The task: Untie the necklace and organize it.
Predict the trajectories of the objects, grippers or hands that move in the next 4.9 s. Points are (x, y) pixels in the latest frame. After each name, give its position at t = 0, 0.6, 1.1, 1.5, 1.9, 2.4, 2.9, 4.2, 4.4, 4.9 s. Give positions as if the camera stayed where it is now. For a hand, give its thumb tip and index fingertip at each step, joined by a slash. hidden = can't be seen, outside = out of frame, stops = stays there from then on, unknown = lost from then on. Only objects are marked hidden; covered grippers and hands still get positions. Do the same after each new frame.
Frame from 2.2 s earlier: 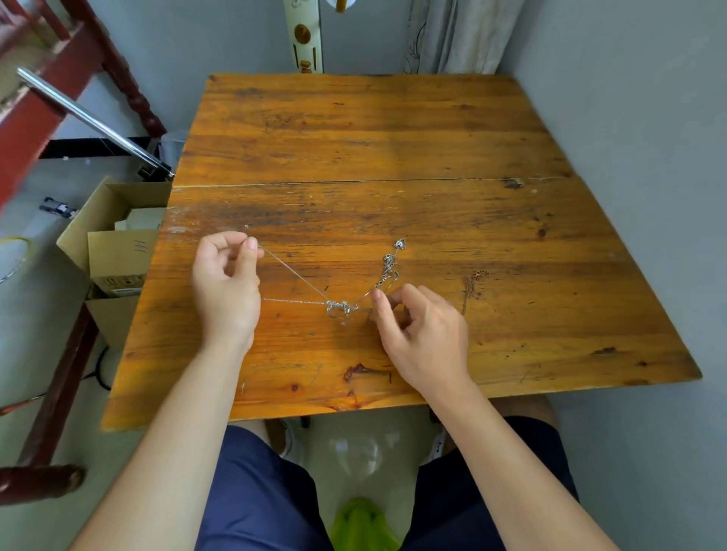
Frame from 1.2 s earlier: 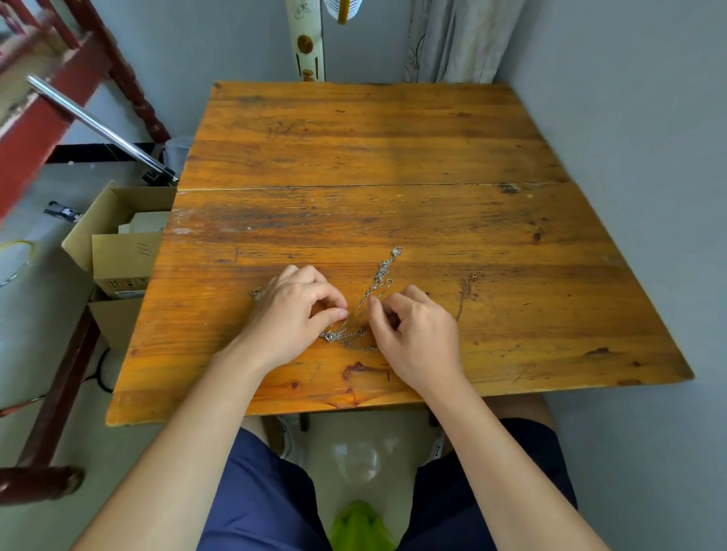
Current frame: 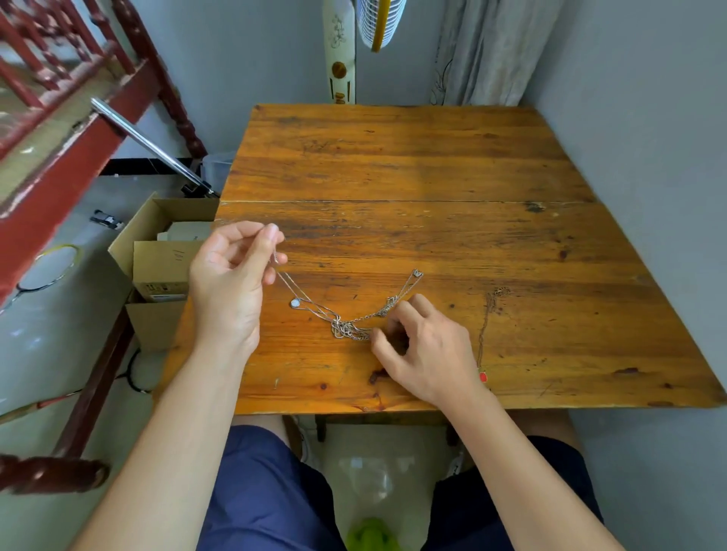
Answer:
silver necklace with white clover pendant: (304, 298) (330, 280) (345, 265) (355, 252) (355, 248) (333, 249) stops
silver necklace with round pale blue pendant: (324, 317) (324, 317) (324, 317) (324, 317) (324, 317) (324, 317) (324, 317) (321, 335) (326, 341) (285, 328)
fine dark chain necklace with pale pendant: hidden hidden hidden (406, 343) (406, 343) (406, 343) (406, 343) (402, 330) (395, 331) (423, 316)
left hand: (273, 231)/(266, 228) (272, 216)/(259, 214) (339, 198)/(323, 196) (294, 188)/(277, 188) (287, 209)/(277, 210) (278, 230)/(273, 224) (328, 314)/(315, 297) (226, 305)/(231, 298) (265, 298)/(265, 288) (363, 341)/(357, 333)
right hand: (376, 330)/(392, 334) (399, 327)/(406, 327) (351, 320)/(360, 277) (421, 256)/(409, 278) (431, 252)/(417, 256) (402, 235)/(401, 222) (376, 323)/(383, 307) (426, 299)/(420, 300) (413, 309)/(411, 306) (431, 314)/(425, 293)

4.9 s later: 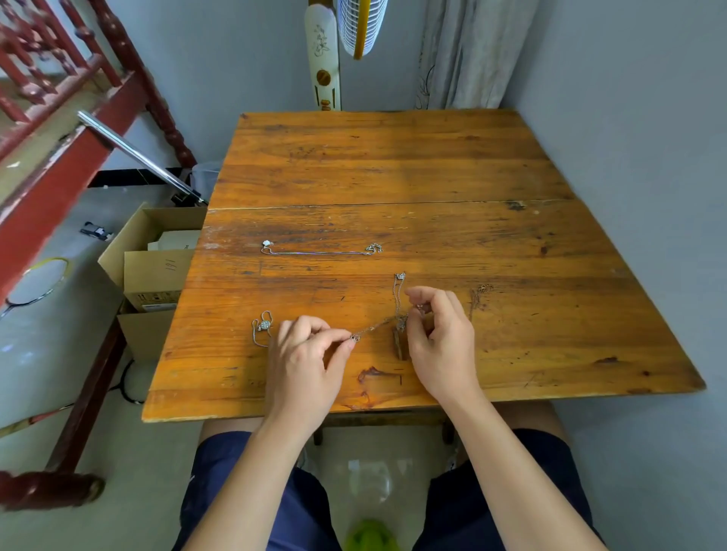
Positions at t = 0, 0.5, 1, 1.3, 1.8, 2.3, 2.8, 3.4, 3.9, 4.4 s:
silver necklace with round pale blue pendant: (270, 329) (270, 327) (312, 332) (311, 330) (318, 327) (322, 323) (322, 325) (325, 313) (283, 291) (261, 300)
fine dark chain necklace with pale pendant: (409, 315) (411, 309) (408, 303) (373, 330) (361, 336) (376, 329) (430, 326) stops
left hand: (351, 341)/(345, 334) (340, 332)/(343, 325) (342, 334)/(347, 324) (333, 331)/(340, 327) (342, 330)/(346, 332) (340, 330)/(345, 336) (335, 332)/(343, 335) (319, 316)/(324, 312) (252, 235)/(259, 232) (244, 266)/(241, 263)
right hand: (416, 312)/(410, 292) (425, 299)/(424, 274) (432, 298)/(436, 277) (412, 318)/(402, 311) (367, 337)/(365, 318) (402, 317)/(399, 326) (449, 285)/(445, 288) (418, 299)/(427, 292) (402, 306)/(409, 285) (421, 306)/(411, 285)

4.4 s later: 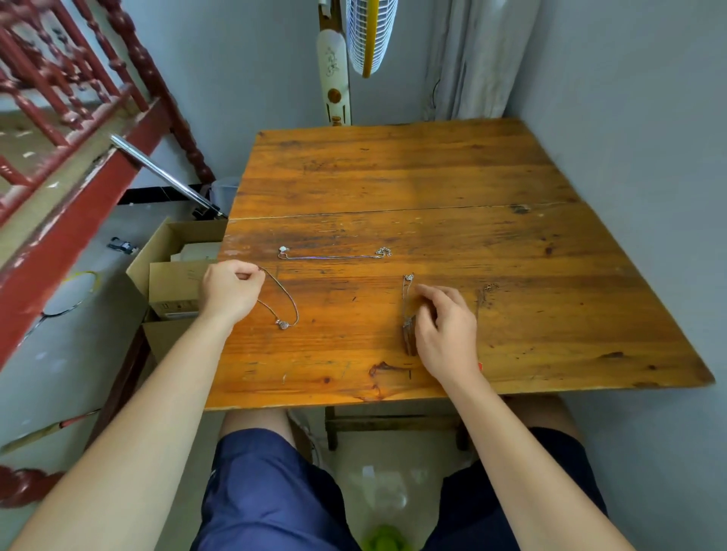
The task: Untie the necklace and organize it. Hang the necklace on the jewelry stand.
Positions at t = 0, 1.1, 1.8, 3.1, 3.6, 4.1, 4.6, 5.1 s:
silver necklace with round pale blue pendant: (278, 300) (269, 291) (269, 291) (269, 291) (279, 299) (283, 304) (303, 317) (227, 208)
thin silver necklace with small crystal pendant: (407, 304) (407, 317) (402, 320) (360, 302) (363, 320) (367, 320) (396, 314) (376, 208)
left hand: (262, 270)/(259, 267) (390, 295)/(392, 300) (383, 309)/(382, 310) (350, 290)/(340, 282) (259, 264)/(250, 271) (267, 285)/(274, 286) (292, 304)/(289, 297) (225, 191)/(230, 193)
right hand: (428, 304)/(419, 285) (444, 328)/(445, 327) (460, 332)/(452, 322) (374, 303)/(367, 306) (371, 309)/(369, 314) (378, 305)/(374, 316) (404, 294)/(392, 289) (378, 177)/(371, 198)

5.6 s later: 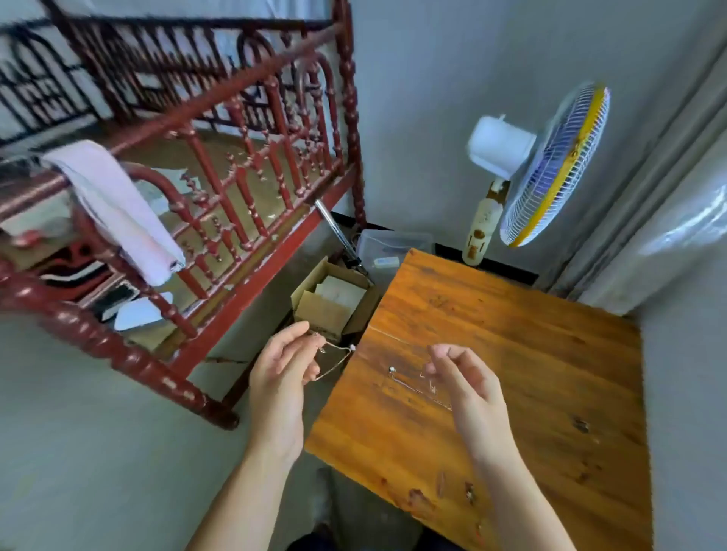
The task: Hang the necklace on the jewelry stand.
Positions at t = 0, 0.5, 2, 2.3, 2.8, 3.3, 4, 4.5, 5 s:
silver necklace with round pale blue pendant: (334, 356) (70, 523) hidden outside outside outside outside outside outside
thin silver necklace with small crystal pendant: (427, 369) (214, 462) hidden hidden outside outside outside outside outside
left hand: (320, 339)/(312, 323) (78, 487)/(57, 467) outside outside outside outside outside outside outside
right hand: (438, 348)/(425, 363) (217, 411)/(189, 419) outside outside outside outside outside outside outside

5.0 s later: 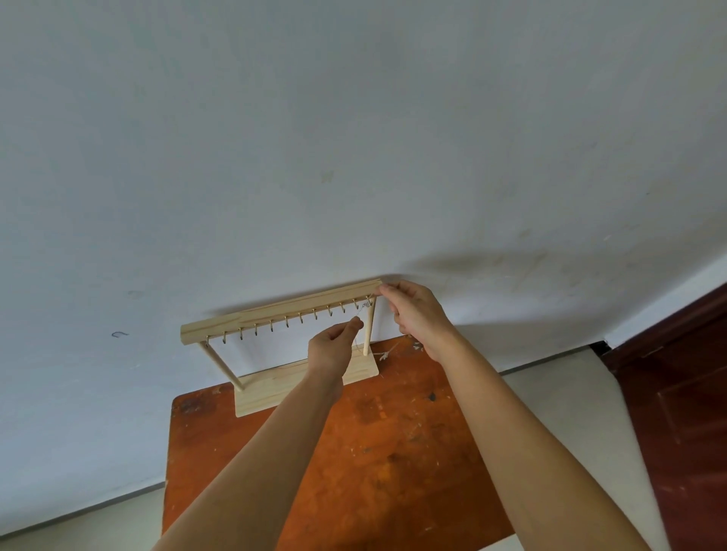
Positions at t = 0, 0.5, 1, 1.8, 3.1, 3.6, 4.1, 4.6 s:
silver necklace with round pale blue pendant: (342, 369) (344, 377) (338, 385) (352, 406) (360, 356) (357, 350) (356, 352) (348, 331)
thin silver necklace with small crystal pendant: (382, 335) (375, 349) (370, 324) stops
left hand: (359, 317)/(361, 321) (353, 329)/(352, 330) (332, 351)/(343, 341) (326, 374)/(332, 374) (342, 312)/(340, 315) (343, 299)/(342, 300) (338, 304)/(337, 290) (279, 462)/(255, 441)
right hand: (383, 284)/(372, 293) (383, 324)/(377, 326) (382, 373)/(373, 348) (395, 387)/(384, 398) (380, 400)/(372, 389) (374, 389)/(371, 384) (375, 387)/(375, 375) (365, 423)/(369, 388)

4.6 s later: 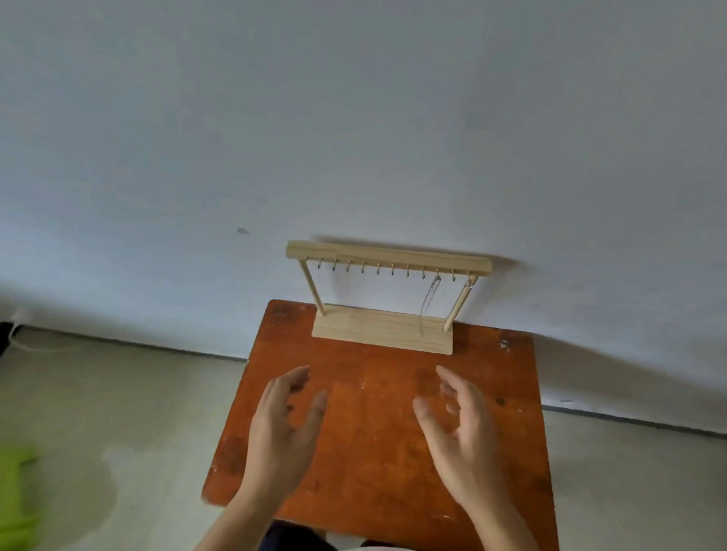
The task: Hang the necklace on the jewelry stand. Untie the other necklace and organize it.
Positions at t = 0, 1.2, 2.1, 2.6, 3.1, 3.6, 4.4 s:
left hand: (327, 394)/(313, 367) outside unknown
right hand: (416, 396)/(431, 366) outside outside outside outside outside outside

